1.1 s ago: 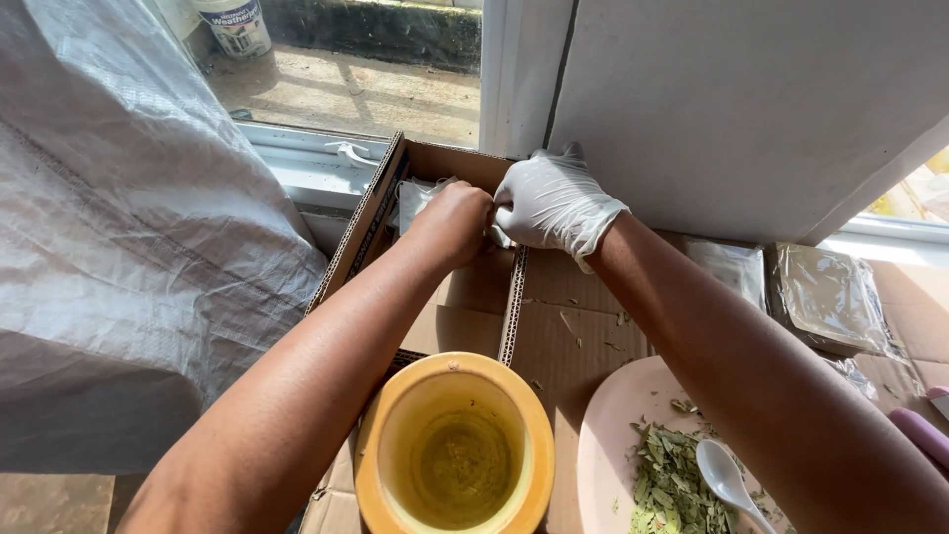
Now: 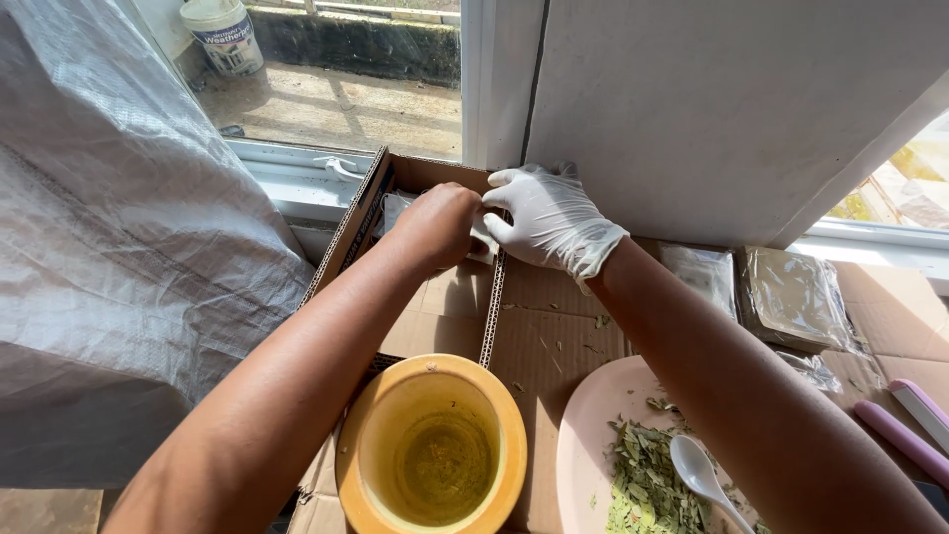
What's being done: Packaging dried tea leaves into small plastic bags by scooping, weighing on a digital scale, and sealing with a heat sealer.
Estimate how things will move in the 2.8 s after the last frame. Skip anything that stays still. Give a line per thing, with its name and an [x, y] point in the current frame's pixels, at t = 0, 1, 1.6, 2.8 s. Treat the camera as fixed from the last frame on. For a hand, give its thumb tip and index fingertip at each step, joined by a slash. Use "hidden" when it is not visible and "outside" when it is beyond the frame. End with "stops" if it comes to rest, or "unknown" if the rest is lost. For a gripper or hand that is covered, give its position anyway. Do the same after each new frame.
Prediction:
left hand: [477, 249]/[477, 224] [725, 355]/[710, 329] [694, 343]/[700, 335] [700, 325]/[683, 324]
right hand: [490, 216]/[479, 209] [714, 336]/[699, 304] [717, 327]/[717, 319] [754, 341]/[733, 323]

